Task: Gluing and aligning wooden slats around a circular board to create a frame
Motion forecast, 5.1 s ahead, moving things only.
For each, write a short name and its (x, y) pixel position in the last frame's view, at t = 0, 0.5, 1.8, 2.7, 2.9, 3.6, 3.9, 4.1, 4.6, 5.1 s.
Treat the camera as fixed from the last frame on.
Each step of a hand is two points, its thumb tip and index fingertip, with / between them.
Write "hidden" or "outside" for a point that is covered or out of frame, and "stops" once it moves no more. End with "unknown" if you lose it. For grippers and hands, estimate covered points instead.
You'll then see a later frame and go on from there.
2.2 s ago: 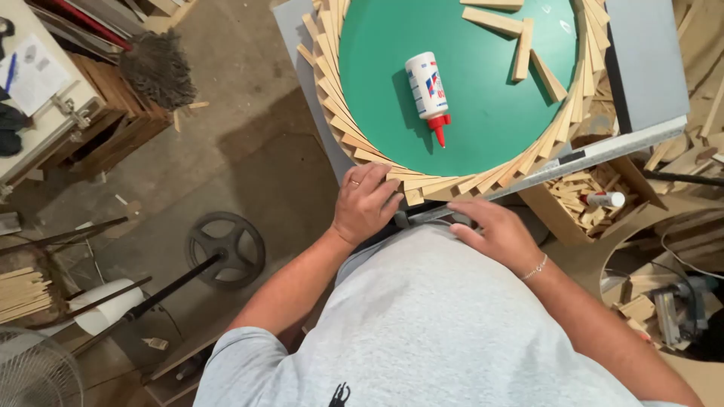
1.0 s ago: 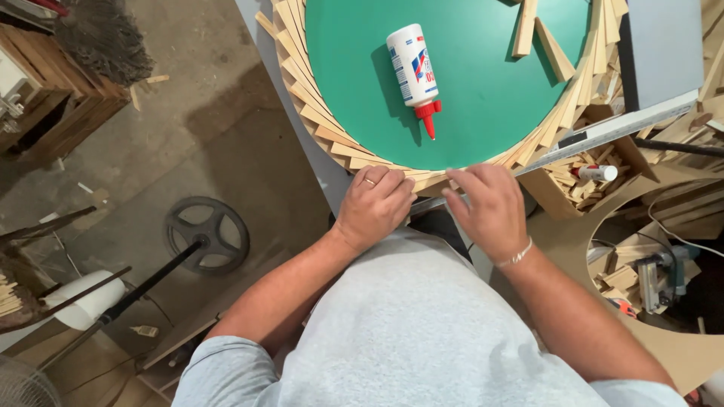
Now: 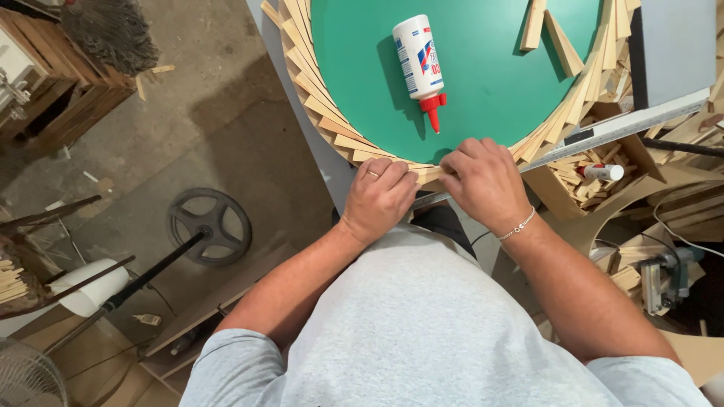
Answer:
light wooden slat: (428, 171) (425, 170) (407, 175) (413, 174) stops
left hand: (419, 182)/(414, 178) (418, 182)/(415, 179) (371, 170)/(365, 159) (367, 169)/(359, 159) (369, 175)/(360, 160) (325, 136)/(307, 119) (346, 146)/(314, 119) (345, 146)/(314, 119) (318, 127)/(299, 107) (336, 151)/(328, 104)
right hand: (440, 172)/(450, 168) (430, 178)/(436, 167) (401, 167)/(407, 156) (428, 146)/(427, 138) (479, 153)/(481, 140) (376, 160)/(384, 155) (372, 153)/(381, 152) (371, 153)/(380, 150) (354, 136)/(363, 137) (361, 164)/(363, 133)

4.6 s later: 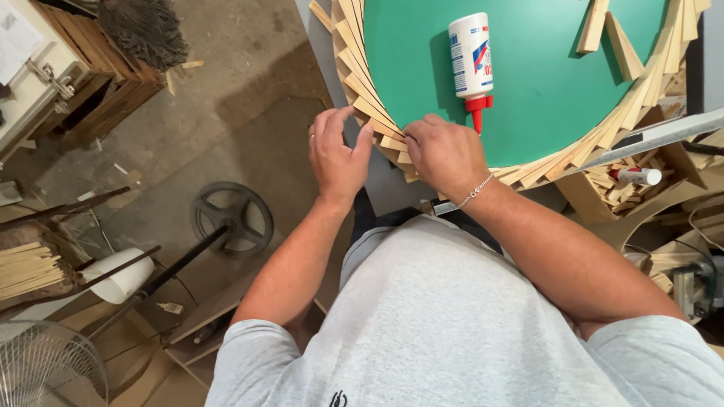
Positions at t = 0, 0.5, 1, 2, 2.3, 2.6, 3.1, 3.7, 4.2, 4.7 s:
light wooden slat: (458, 177) (458, 177) (458, 177) (458, 177) (458, 177) (458, 177) (458, 177) (475, 176) (483, 169) (483, 169)
left hand: (370, 129)/(353, 109) (387, 153)/(385, 107) (375, 142)/(383, 121) (376, 139)/(384, 133) (400, 170)/(412, 141) (407, 169)/(415, 144) (449, 193)/(459, 164) (459, 190)/(468, 167) (465, 186)/(470, 159) (393, 166)/(389, 174)
right hand: (405, 138)/(414, 140) (411, 167)/(416, 135) (406, 165)/(410, 144) (401, 169)/(415, 140) (483, 146)/(497, 131) (493, 179)/(503, 173) (482, 178)/(495, 167) (486, 175)/(497, 169) (523, 164)/(538, 147) (654, 177)/(643, 183)

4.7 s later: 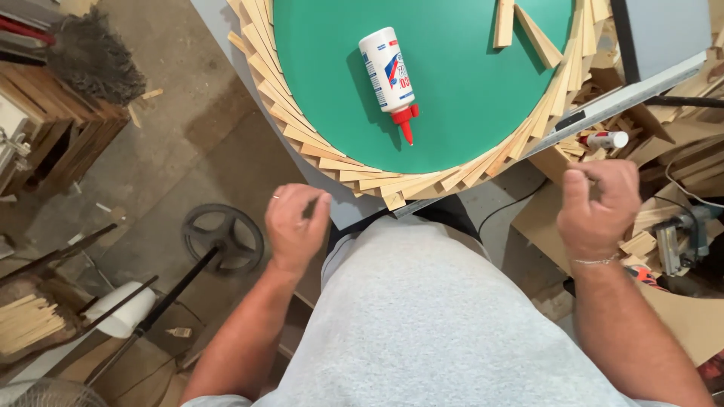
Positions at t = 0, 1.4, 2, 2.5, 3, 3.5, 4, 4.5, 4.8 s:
light wooden slat: (400, 185) (419, 177) (410, 178) (402, 180) (394, 180) (405, 183) stops
left hand: (325, 194)/(324, 202) (417, 189)/(412, 177) (415, 192)/(409, 179) (407, 195)/(394, 182) (399, 192)/(389, 181) (399, 197)/(391, 183) (367, 217)/(371, 216) (460, 392)/(458, 305) (395, 328)/(466, 305)
right hand: (579, 168)/(572, 174) (428, 188)/(422, 171) (423, 191)/(416, 176) (408, 174)/(396, 165) (395, 180)/(387, 174) (413, 176)/(396, 162) (591, 176)/(545, 212) (431, 396)/(428, 349) (418, 378)/(429, 329)

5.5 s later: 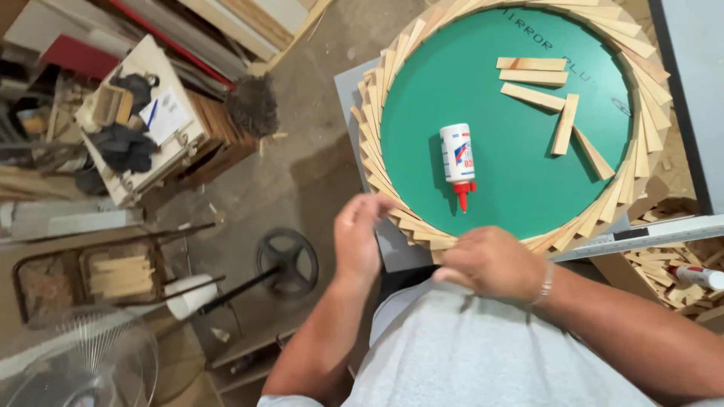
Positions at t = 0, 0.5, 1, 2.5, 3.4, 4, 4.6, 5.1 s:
left hand: (378, 202)/(393, 204) (353, 133)/(351, 111) (365, 130)/(359, 104) (382, 70)/(383, 46) (370, 95)/(371, 61) (369, 107)/(373, 84) (363, 123)/(365, 101) (367, 112)/(362, 92)
right hand: (435, 278)/(462, 271) (415, 285)/(423, 293) (397, 241)/(402, 225) (382, 96)/(386, 96) (379, 113)/(379, 112) (383, 117)/(381, 114) (376, 135)/(380, 133) (373, 136)/(381, 137)

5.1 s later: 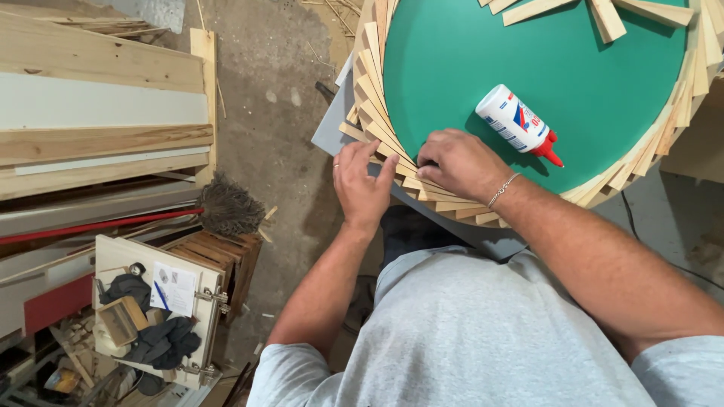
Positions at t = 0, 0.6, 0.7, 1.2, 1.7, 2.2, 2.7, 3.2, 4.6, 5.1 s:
left hand: (398, 158)/(378, 144) (396, 155)/(381, 144) (395, 155)/(380, 144) (395, 154)/(381, 145) (389, 155)/(379, 145) (387, 153)/(376, 142) (391, 156)/(377, 143) (409, 168)/(379, 145) (419, 184)/(414, 170) (419, 182)/(414, 168)
right hand: (418, 173)/(426, 167) (419, 172)/(427, 169) (421, 177)/(430, 172) (427, 179)/(439, 177) (431, 178)/(440, 174) (429, 175)/(438, 172) (428, 178)/(439, 177) (435, 177)/(438, 178) (429, 167)/(416, 164) (427, 161)/(413, 157)

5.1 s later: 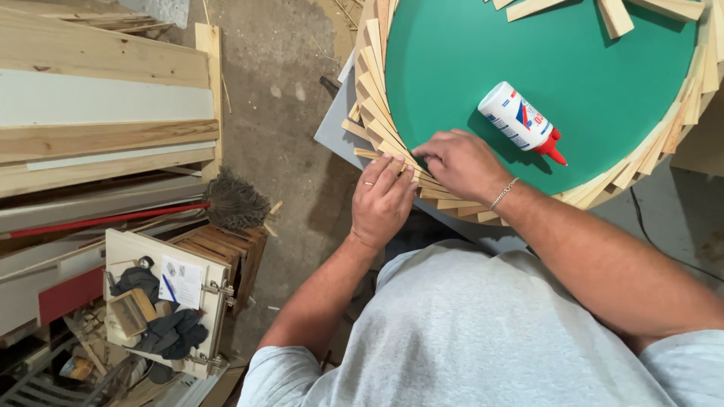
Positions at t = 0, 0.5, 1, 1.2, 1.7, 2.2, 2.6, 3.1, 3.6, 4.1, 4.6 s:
left hand: (419, 179)/(413, 165) (417, 179)/(413, 161) (408, 174)/(391, 157) (385, 152)/(365, 135) (386, 147)/(364, 128) (386, 146)/(365, 128) (386, 147)/(365, 129) (384, 134)/(357, 111) (387, 131)/(361, 101) (387, 131)/(362, 94) (389, 132)/(378, 94)
right hand: (428, 158)/(414, 154) (426, 153)/(407, 150) (421, 153)/(408, 144) (413, 154)/(403, 145) (406, 161)/(401, 142) (406, 162)/(401, 145) (406, 162)/(400, 146) (406, 141)/(399, 123) (407, 132)/(393, 123) (405, 121)/(390, 108) (401, 118)/(390, 111)

